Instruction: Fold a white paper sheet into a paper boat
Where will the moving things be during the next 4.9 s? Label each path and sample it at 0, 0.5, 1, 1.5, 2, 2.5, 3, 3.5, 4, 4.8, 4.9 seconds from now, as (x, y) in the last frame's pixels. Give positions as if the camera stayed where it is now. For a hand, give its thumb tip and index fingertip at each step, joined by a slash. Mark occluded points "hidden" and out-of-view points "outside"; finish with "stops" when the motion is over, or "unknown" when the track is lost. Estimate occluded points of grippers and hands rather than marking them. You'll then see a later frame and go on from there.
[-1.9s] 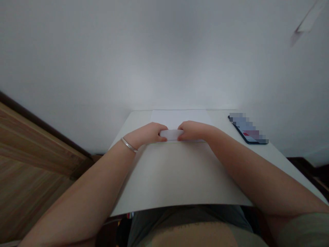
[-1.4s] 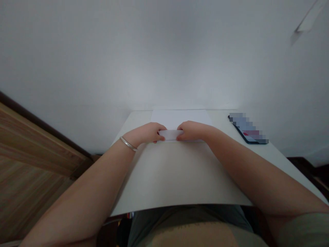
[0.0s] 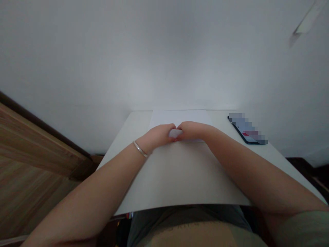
left hand: (176, 140)/(177, 132) (173, 139)/(173, 135) (172, 139)/(171, 136) (170, 139)/(170, 135) (180, 139)/(169, 134) (182, 137)/(169, 132) (181, 137)/(168, 133) (182, 136)/(169, 133) (181, 137)/(169, 132) stops

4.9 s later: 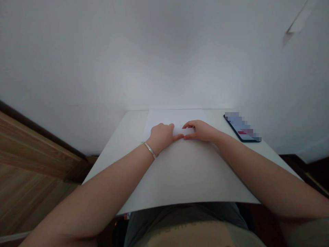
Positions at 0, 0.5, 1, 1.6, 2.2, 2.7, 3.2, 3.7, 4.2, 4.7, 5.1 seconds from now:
folded white paper: (179, 131) (179, 132) (179, 133) (178, 133) (184, 131) (185, 131) (187, 129) (188, 129) (187, 129) (185, 130) (183, 132)
left hand: (183, 136)/(170, 131) (184, 138)/(171, 132) (170, 139)/(165, 130) (164, 140)/(163, 129) (178, 141)/(182, 128) (179, 140)/(183, 127) unknown
right hand: (184, 138)/(183, 130) (183, 138)/(183, 129) (185, 138)/(186, 130) (183, 140)/(186, 130) (180, 135)/(185, 132) (185, 139)/(190, 130) (193, 138)/(200, 133) (196, 130)/(198, 126) (193, 137)/(191, 139) (186, 136)/(193, 135) (193, 138)/(200, 135)

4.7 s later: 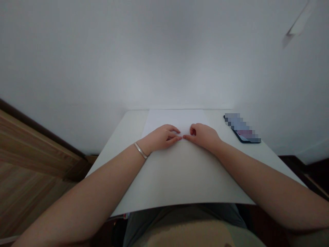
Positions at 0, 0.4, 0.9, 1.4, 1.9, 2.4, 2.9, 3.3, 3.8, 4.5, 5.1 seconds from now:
left hand: (181, 139)/(181, 142) (176, 141)/(177, 142) (167, 142)/(169, 142) (167, 139)/(170, 141) (180, 136)/(173, 133) (171, 139)/(169, 124) (162, 142)/(163, 127) (160, 142)/(165, 131) (170, 138)/(168, 127) (167, 133)/(168, 133) (167, 136)/(171, 134)
right hand: (184, 136)/(192, 136) (192, 138)/(198, 136) (201, 138)/(209, 139) (199, 134)/(201, 135) (181, 135)/(187, 134) (189, 138)/(196, 136) (202, 139)/(207, 138) (198, 138)/(198, 133) (188, 137)/(191, 125) (198, 125)/(195, 121) (196, 131)/(191, 129)

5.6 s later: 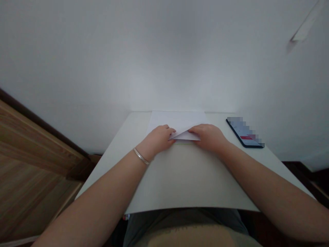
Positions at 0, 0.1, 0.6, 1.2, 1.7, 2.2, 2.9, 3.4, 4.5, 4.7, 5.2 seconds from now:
folded white paper: (184, 134) (183, 133) (183, 132) (183, 133) (184, 130) (186, 129) (188, 128) (188, 127) (188, 128) (189, 128) (187, 131)
left hand: (173, 140)/(175, 133) (171, 140)/(175, 131) (178, 141)/(180, 132) (177, 142)/(179, 138) (176, 141)/(177, 137) (171, 140)/(177, 138) (173, 140)/(175, 140) (170, 141)/(174, 141) (170, 140)/(175, 139) (169, 140)/(176, 139) (172, 145)/(180, 140)
right hand: (194, 139)/(189, 133) (191, 139)/(188, 132) (182, 142)/(178, 138) (182, 144)/(179, 140) (178, 142)/(178, 143) (181, 141)/(180, 142) (181, 142)/(174, 142) (181, 144)/(174, 144) (184, 144)/(174, 142) (184, 143)/(176, 141) (188, 144)/(186, 147)

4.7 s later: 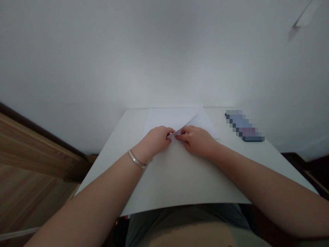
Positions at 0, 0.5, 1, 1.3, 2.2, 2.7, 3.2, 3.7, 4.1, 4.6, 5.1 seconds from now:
folded white paper: (188, 124) (187, 128) (190, 133) (191, 130) (183, 134) stops
left hand: (168, 138)/(175, 137) (171, 143)/(179, 137) (173, 144)/(179, 140) (171, 138)/(182, 127) (174, 136)/(186, 129) (178, 136)/(180, 133) (178, 139)/(181, 135) (173, 136)/(179, 130) (182, 142)/(181, 136) (178, 140)/(180, 141) (178, 140)/(181, 140)
right hand: (183, 141)/(176, 139) (188, 141)/(186, 145) (203, 124)/(200, 122) (202, 122)/(199, 118) (193, 134)/(184, 121) (189, 135)/(181, 127) (192, 136)/(188, 138) (193, 135)/(187, 135) (186, 139)/(183, 140) (187, 138)/(186, 139) (185, 138)/(190, 137)

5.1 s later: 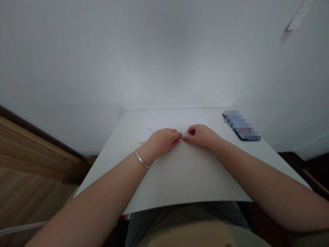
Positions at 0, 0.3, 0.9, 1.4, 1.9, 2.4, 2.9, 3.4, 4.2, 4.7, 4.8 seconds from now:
left hand: (178, 140)/(180, 140) (178, 141)/(181, 140) (179, 142)/(185, 141) (179, 142)/(187, 139) (180, 142)/(185, 141) stops
right hand: (184, 138)/(189, 137) (185, 138)/(188, 135) (190, 135)/(187, 134) (189, 137)/(189, 136) (191, 136)/(192, 136) (187, 137)/(194, 136) (195, 135)/(190, 135) (193, 140)/(187, 141) (195, 137)/(191, 139) (196, 137)/(192, 139) (198, 136)/(195, 139)

